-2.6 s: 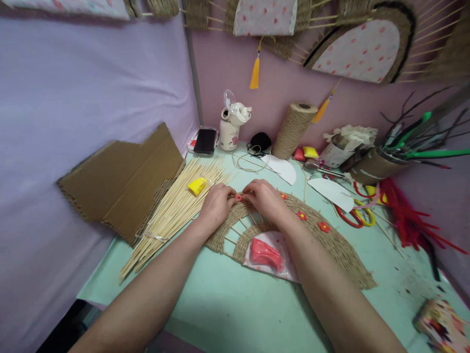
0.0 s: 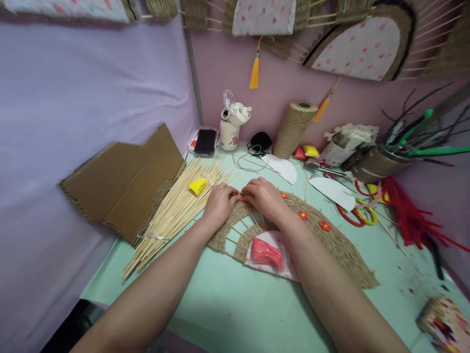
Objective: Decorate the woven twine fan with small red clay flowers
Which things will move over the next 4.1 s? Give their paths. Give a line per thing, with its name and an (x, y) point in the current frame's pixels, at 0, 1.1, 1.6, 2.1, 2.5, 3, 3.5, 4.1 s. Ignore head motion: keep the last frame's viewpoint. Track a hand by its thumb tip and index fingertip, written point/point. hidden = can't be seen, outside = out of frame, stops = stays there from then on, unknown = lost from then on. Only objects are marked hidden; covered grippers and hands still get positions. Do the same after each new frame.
yellow clay packet: (198, 185) (198, 185) (198, 185) (201, 184) (197, 181) (225, 187) stops
left hand: (239, 195)/(239, 194) (246, 211)/(241, 196) (241, 201)/(241, 193) (213, 183)/(205, 170) (205, 183)/(200, 172) (232, 192)/(229, 181) (232, 192)/(229, 185) (231, 193)/(230, 185)
right hand: (243, 196)/(241, 194) (249, 186)/(246, 188) (249, 187)/(245, 190) (260, 176)/(256, 176) (271, 169)/(265, 170) (242, 183)/(241, 185) (246, 186)/(245, 190) (237, 188)/(234, 190)

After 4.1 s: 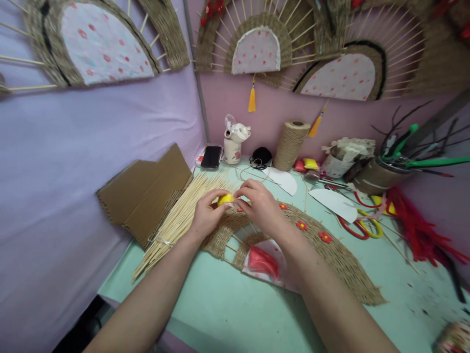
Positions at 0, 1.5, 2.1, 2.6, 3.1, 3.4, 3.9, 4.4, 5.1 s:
yellow clay packet: (226, 199) (218, 193) stops
left hand: (231, 202)/(230, 195) (227, 195)/(229, 195) (223, 193)/(222, 201) (223, 189)/(226, 200) (222, 188)/(224, 201) (233, 202)/(230, 192) (229, 195)/(230, 190) (240, 197)/(239, 184) (239, 204)/(244, 191)
right hand: (235, 198)/(232, 200) (239, 198)/(231, 187) (247, 191)/(241, 188) (254, 187)/(248, 185) (250, 191)/(244, 189) (249, 192)/(245, 190) (244, 197)/(239, 195) (255, 188)/(251, 185) (270, 181)/(264, 179)

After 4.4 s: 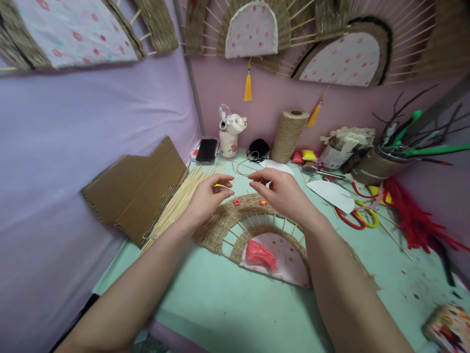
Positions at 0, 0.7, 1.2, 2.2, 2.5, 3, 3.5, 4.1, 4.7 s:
left hand: (236, 191)/(235, 179) (236, 199)/(241, 185) (236, 199)/(242, 187) (236, 197)/(240, 196) (237, 197)/(240, 197) (238, 198)/(241, 196) (240, 213)/(237, 196) (243, 215)/(239, 199) (241, 209)/(238, 198)
right hand: (251, 182)/(247, 179) (266, 175)/(260, 173) (264, 175)/(258, 173) (263, 176)/(255, 175) (261, 177)/(254, 176) (261, 177)/(255, 176) (262, 175)/(256, 174) (259, 177)/(254, 176) (258, 179)/(252, 178)

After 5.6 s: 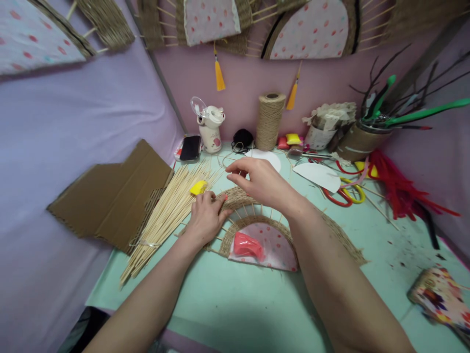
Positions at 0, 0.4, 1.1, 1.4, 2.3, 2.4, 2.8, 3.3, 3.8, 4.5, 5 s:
right hand: (229, 173)/(225, 174) (230, 173)/(225, 174) (230, 173)/(226, 175) (231, 174)/(226, 174) (231, 196)/(228, 200) (233, 195)/(229, 201) (235, 203)/(223, 196) (233, 204)/(223, 196) (232, 209)/(224, 200) (232, 203)/(224, 194) (235, 198)/(229, 192)

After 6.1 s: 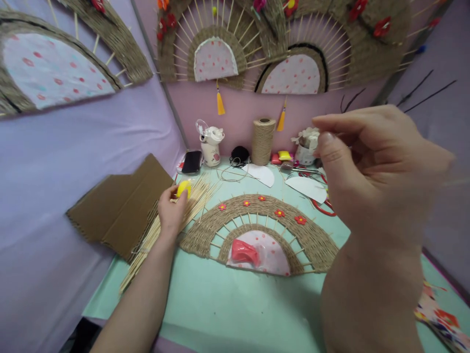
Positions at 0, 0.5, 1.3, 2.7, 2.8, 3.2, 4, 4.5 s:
yellow clay packet: (184, 189) (196, 196) (176, 200) hidden hidden (168, 209) stops
red clay packet: (245, 252) (245, 252) (245, 252) (245, 252) (245, 252) (245, 252) (255, 273) (247, 256)
left hand: (188, 190)/(182, 187) (196, 191)/(201, 190) (176, 201)/(173, 194) (186, 207)/(186, 211) (180, 204)/(177, 208) (224, 215)/(221, 207) (258, 284)/(261, 262) (252, 265)/(251, 250)
right hand: (328, 137)/(311, 125) (303, 172)/(287, 161) (286, 231)/(276, 224) (321, 245)/(317, 236) (341, 244)/(339, 236) (383, 269)/(377, 265) (335, 254)/(329, 251) (273, 255)/(264, 243)

